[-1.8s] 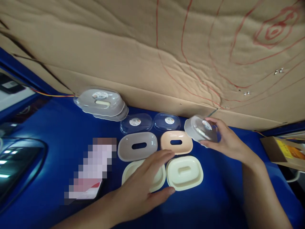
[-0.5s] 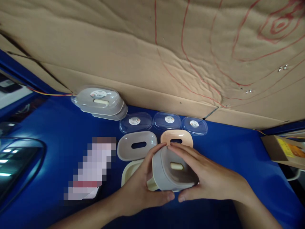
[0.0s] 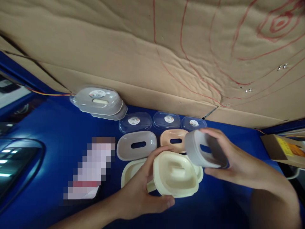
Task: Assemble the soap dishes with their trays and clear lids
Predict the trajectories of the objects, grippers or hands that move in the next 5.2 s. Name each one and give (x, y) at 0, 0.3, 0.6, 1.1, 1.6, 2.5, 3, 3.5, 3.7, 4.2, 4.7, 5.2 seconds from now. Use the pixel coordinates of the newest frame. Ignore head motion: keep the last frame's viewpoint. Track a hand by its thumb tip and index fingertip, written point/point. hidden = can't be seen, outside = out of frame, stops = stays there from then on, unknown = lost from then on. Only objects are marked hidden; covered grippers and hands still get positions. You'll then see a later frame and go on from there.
light gray slotted soap tray: (206, 149) (210, 144) (203, 145) (207, 146) stops
cream soap dish base: (176, 174) (177, 178) (177, 180) (177, 182) (222, 176) (221, 172) stops
taupe gray slotted soap tray: (137, 145) (137, 145) (137, 145) (137, 145) (137, 145) (137, 145) (135, 146) (138, 186) (140, 188) (149, 189) (151, 191) (144, 192)
cream soap dish base: (133, 173) (133, 173) (133, 173) (133, 173) (133, 173) (133, 173) (127, 193) outside hidden outside outside outside
left hand: (175, 205)/(170, 149) (176, 214)/(172, 153) (174, 217)/(173, 153) (176, 217)/(174, 154) (169, 188)/(181, 170) (140, 196)/(139, 172) (139, 192)/(133, 167) (136, 210)/(108, 172) outside/(105, 170) (151, 224)/(124, 166) outside/(122, 165) outside/(120, 166)
right hand: (206, 171)/(201, 132) (213, 157)/(206, 127) (205, 159)/(197, 129) (190, 212)/(176, 154) (227, 187)/(219, 160) (170, 174)/(158, 160) (143, 159)/(136, 139) (156, 205)/(138, 171) (158, 209)/(136, 172) (171, 205)/(139, 168) (176, 211)/(142, 168) (166, 213)/(137, 164)

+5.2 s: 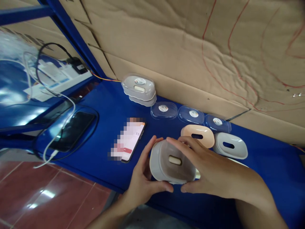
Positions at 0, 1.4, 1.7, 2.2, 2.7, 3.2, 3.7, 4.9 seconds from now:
clear plastic lid with sticker: (164, 111) (163, 151) (161, 163) (165, 172) (160, 171) (160, 174) (161, 177) (163, 175)
taupe gray slotted soap tray: (173, 162) (156, 162) (155, 163) (160, 168) (158, 167) (158, 172) stops
cream soap dish base: (174, 160) (148, 158) (148, 161) (156, 172) (151, 169) (151, 171) (148, 173) (150, 170)
left hand: (173, 192)/(154, 138) (139, 159)/(146, 151) (139, 173)/(149, 155) (157, 191)/(148, 174) (152, 190)/(151, 155) (144, 196)/(153, 152) (135, 192)/(150, 152) (137, 180)/(150, 152)
right hand: (185, 187)/(169, 140) (165, 165)/(169, 138) (161, 181)/(167, 157) (165, 183)/(171, 166) (162, 183)/(166, 172) (163, 192)/(165, 170) (163, 205)/(168, 167) (166, 203)/(169, 164)

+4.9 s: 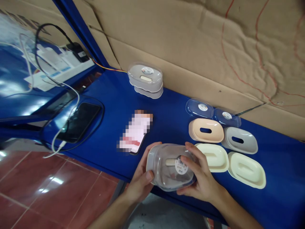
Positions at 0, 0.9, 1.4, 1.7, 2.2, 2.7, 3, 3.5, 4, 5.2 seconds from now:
clear plastic lid with sticker: (175, 167) (192, 173) (194, 175) (195, 174) (192, 171) (188, 168) (193, 165) (175, 101) (176, 102) (173, 101)
taupe gray slotted soap tray: (171, 166) (190, 164) (190, 165) (192, 166) (190, 165) (187, 161) (192, 155) (175, 104) (175, 105) (173, 104)
cream soap dish base: (171, 162) (189, 162) (189, 164) (193, 164) (191, 162) (186, 159) (190, 154) (175, 103) stops
cream soap dish base: (213, 158) (213, 158) (213, 158) (213, 158) (213, 158) (213, 158) (213, 158) (213, 158) (211, 155) (191, 159)
left hand: (151, 172)/(160, 145) (180, 181)/(171, 148) (186, 187)/(173, 145) (191, 190)/(175, 144) (179, 179)/(171, 145) (172, 181)/(165, 148) (178, 171)/(167, 138) (171, 94)/(165, 90) (173, 111)/(164, 88) (184, 134)/(200, 149)
right hand: (177, 194)/(181, 157) (207, 181)/(207, 143) (209, 175)/(211, 147) (202, 182)/(211, 152) (204, 177)/(211, 150) (214, 176)/(207, 140) (216, 173)/(213, 137) (205, 164)/(206, 146) (195, 171)/(193, 156) (213, 152)/(211, 144)

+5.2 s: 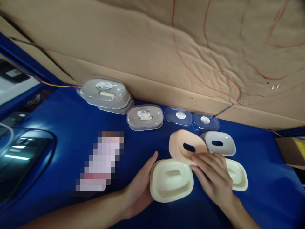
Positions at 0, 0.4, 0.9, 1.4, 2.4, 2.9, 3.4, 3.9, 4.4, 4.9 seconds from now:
cream soap dish base: (236, 175) (236, 175) (236, 175) (236, 175) (236, 175) (236, 175) (236, 175) (236, 175) (226, 172) (179, 173)
clear plastic lid with sticker: (178, 117) (178, 117) (178, 117) (178, 130) (170, 168) (168, 167) (182, 130) (177, 123) stops
peach slotted soap tray: (188, 148) (172, 171) (169, 168) (170, 177) (168, 170) (167, 169) (181, 132) (176, 125) stops
cream soap dish base: (172, 181) (170, 169) (168, 167) (170, 175) (166, 167) (166, 166) (181, 132) (176, 124) stops
left hand: (161, 153)/(181, 165) (160, 152)/(178, 158) (160, 151)/(175, 154) (163, 156)/(176, 161) (155, 146)/(172, 154) (153, 144)/(172, 154) (149, 142)/(168, 147) (156, 147)/(170, 157) (160, 152)/(171, 163) (164, 159)/(180, 162)
right hand: (194, 166)/(189, 160) (189, 187)/(174, 186) (184, 176)/(176, 161) (177, 142)/(179, 125) (183, 185)/(165, 158) (180, 185)/(164, 155) (189, 144)/(179, 128) (186, 136)/(176, 122) (221, 167)/(218, 160) (185, 201)/(177, 183)

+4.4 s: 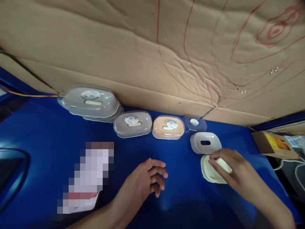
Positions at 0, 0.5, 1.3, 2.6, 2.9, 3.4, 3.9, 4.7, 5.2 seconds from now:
clear plastic lid with sticker: (195, 124) (195, 124) (195, 124) (173, 176) (172, 177) (175, 185) (174, 181) (171, 173) (174, 170)
light gray slotted soap tray: (206, 143) (206, 143) (169, 172) (169, 174) (169, 175) (170, 177) (170, 172) (168, 167) (169, 167)
cream soap dish base: (215, 169) (174, 177) (169, 170) hidden hidden (172, 174) (171, 170) (169, 165) (170, 164)
left hand: (153, 158)/(165, 167) (158, 164)/(174, 164) (160, 164)/(173, 162) (152, 155)/(172, 162) (156, 161)/(172, 167) (164, 189)/(176, 173) (170, 207)/(163, 157) (154, 159)/(166, 156) (156, 158)/(167, 154)
right hand: (210, 164)/(207, 158) (181, 201)/(171, 185) (168, 203)/(157, 192) (183, 200)/(177, 167) (180, 206)/(173, 171) (194, 192)/(184, 151) (186, 170)/(184, 150) (176, 195)/(181, 158) (179, 176)/(182, 151)

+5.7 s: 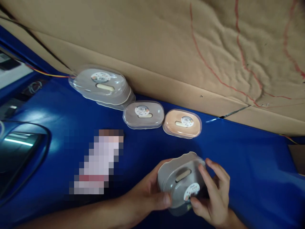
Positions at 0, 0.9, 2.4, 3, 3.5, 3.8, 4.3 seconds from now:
clear plastic lid with sticker: (185, 188) (186, 184) (186, 177) (189, 182) (189, 187) (191, 189) (186, 177)
light gray slotted soap tray: (181, 178) (180, 178) (184, 167) (186, 173) (187, 176) (188, 176) (186, 180)
cream soap dish base: (183, 176) (182, 174) (185, 168) (186, 171) (187, 176) hidden hidden
left hand: (172, 192)/(182, 161) (176, 215)/(179, 163) (186, 198)/(177, 161) (186, 203)/(179, 162) (188, 213)/(183, 168) (181, 209)/(182, 170) (173, 162)/(176, 156)
right hand: (187, 200)/(201, 170) (192, 185)/(194, 158) (208, 176)/(201, 148) (203, 182)/(205, 151) (208, 189)/(208, 159) (210, 198)/(200, 150) (194, 212)/(206, 152)

